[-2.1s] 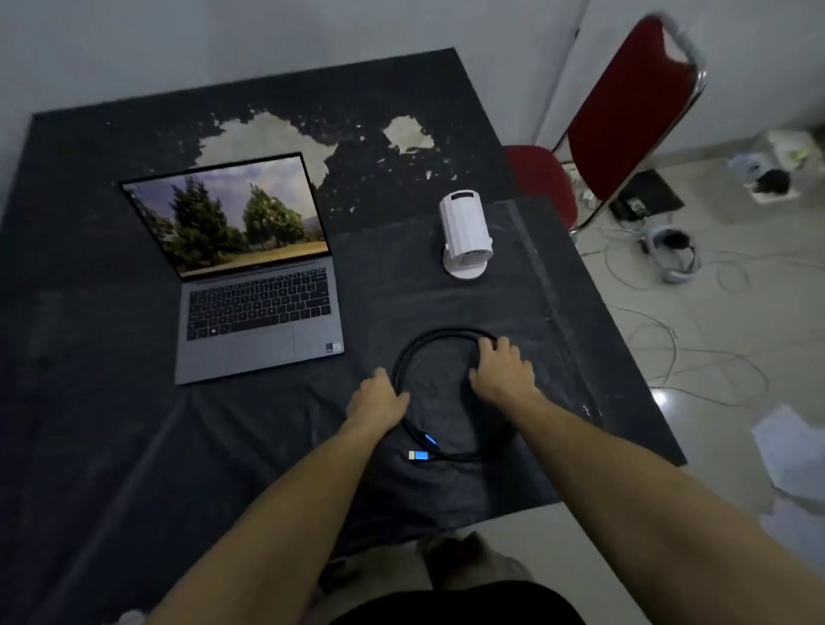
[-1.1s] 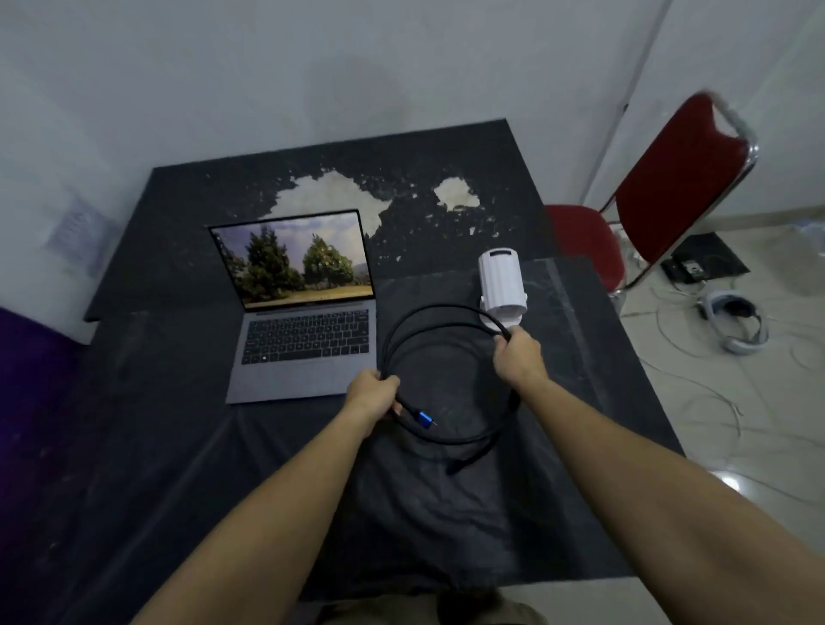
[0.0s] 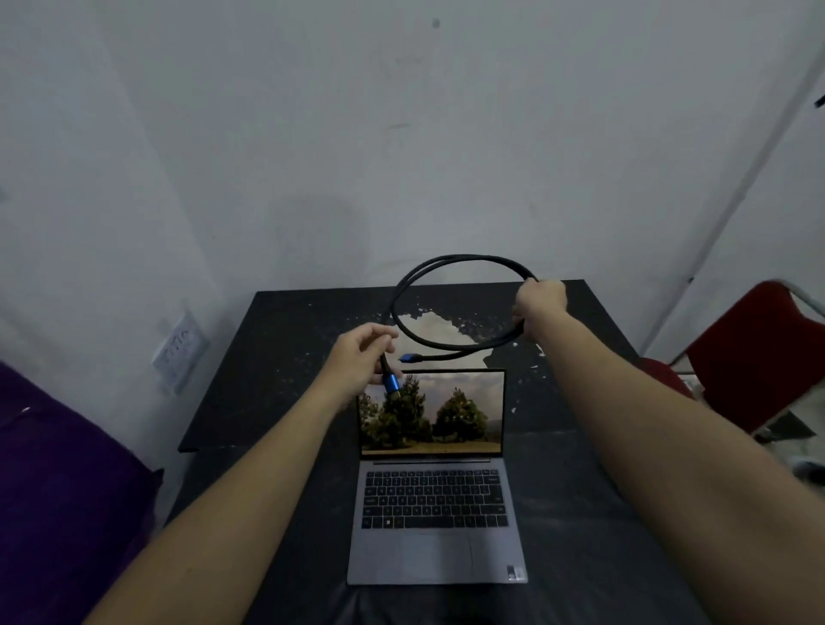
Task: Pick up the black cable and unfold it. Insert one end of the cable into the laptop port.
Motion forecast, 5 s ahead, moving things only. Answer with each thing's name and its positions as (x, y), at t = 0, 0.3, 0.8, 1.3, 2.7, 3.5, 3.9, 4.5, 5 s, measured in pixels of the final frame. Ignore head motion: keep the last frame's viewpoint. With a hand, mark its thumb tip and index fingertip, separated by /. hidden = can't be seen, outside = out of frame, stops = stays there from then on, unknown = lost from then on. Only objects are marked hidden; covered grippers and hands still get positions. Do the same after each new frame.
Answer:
black cable with blue plugs: (458, 258) (432, 257) (407, 305) (373, 342) (315, 403) (311, 398) (312, 394) stops
left hand: (386, 339)/(399, 337) (358, 320)/(376, 309) (351, 345)/(360, 336) (335, 374)/(339, 365) (347, 498)/(344, 499) (333, 497)/(341, 483) (335, 491)/(343, 479) stops
right hand: (529, 287)/(522, 291) (493, 291)/(487, 291) (461, 336)/(464, 335) (456, 340)/(459, 332) (500, 515)/(515, 496) stops

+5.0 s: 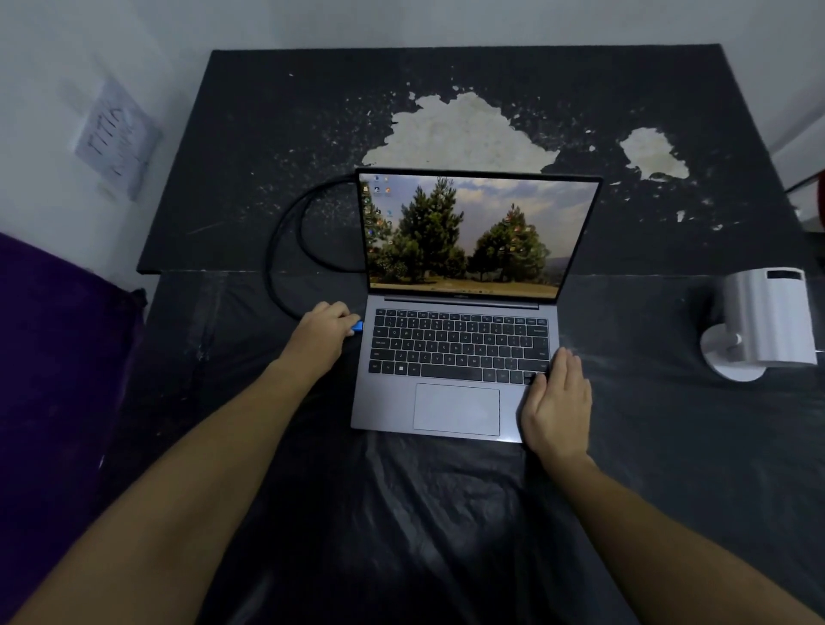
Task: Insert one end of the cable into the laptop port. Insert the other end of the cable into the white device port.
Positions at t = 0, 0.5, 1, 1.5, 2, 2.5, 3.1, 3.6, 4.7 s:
black cable with blue plugs: (298, 205) (298, 216) (298, 212) (321, 178) (385, 173) (412, 148) (421, 26) (623, 11) (807, 156)
left hand: (340, 334)/(349, 322) (346, 349)/(353, 334) (350, 350)/(354, 338) (321, 255)/(323, 244) (364, 187)/(372, 172) (390, 137)/(393, 137) (322, 37)/(322, 34) outside (771, 339)/(776, 343)
right hand: (545, 377)/(563, 355) (553, 377)/(567, 352) (549, 379)/(563, 355) (497, 231)/(491, 219) (405, 144)/(406, 146) (436, 156)/(444, 138) (534, 83)/(535, 108) (644, 39)/(649, 77) outside/(808, 236)

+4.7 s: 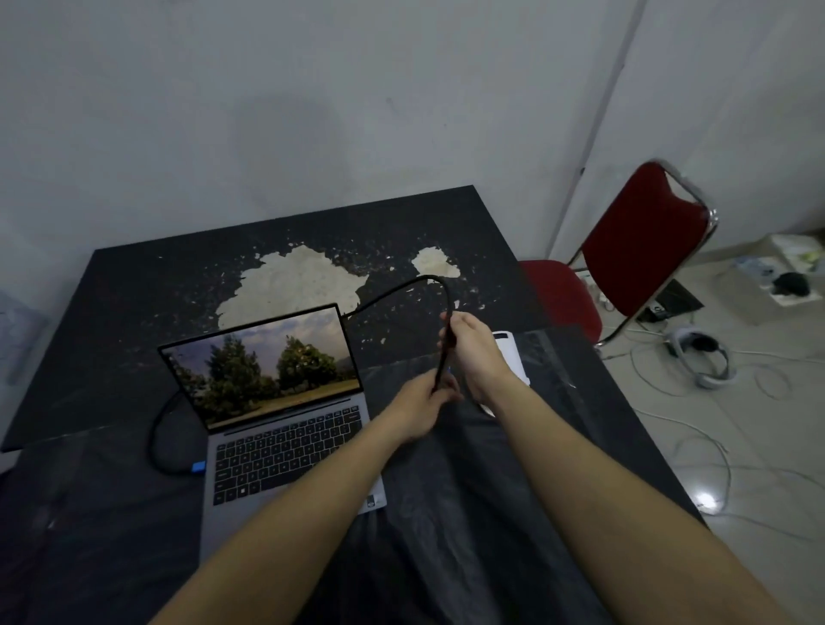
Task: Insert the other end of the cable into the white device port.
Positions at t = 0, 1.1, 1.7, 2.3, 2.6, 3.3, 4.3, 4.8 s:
black cable with blue plugs: (419, 280) (411, 372) (454, 379) (429, 379) (425, 377) (422, 377) (416, 382) (417, 382)
left hand: (452, 390)/(457, 391) (427, 415)/(412, 392) (481, 416)/(430, 407) (524, 366)/(483, 365) (512, 352)/(488, 365) (512, 352)/(477, 358) (516, 363)/(472, 359) (516, 364)/(472, 360)
right hand: (453, 318)/(438, 323) (553, 416)/(542, 414) (563, 406)/(544, 428) (529, 419)/(530, 425) (516, 406)/(520, 410) (511, 400)/(515, 405) stops

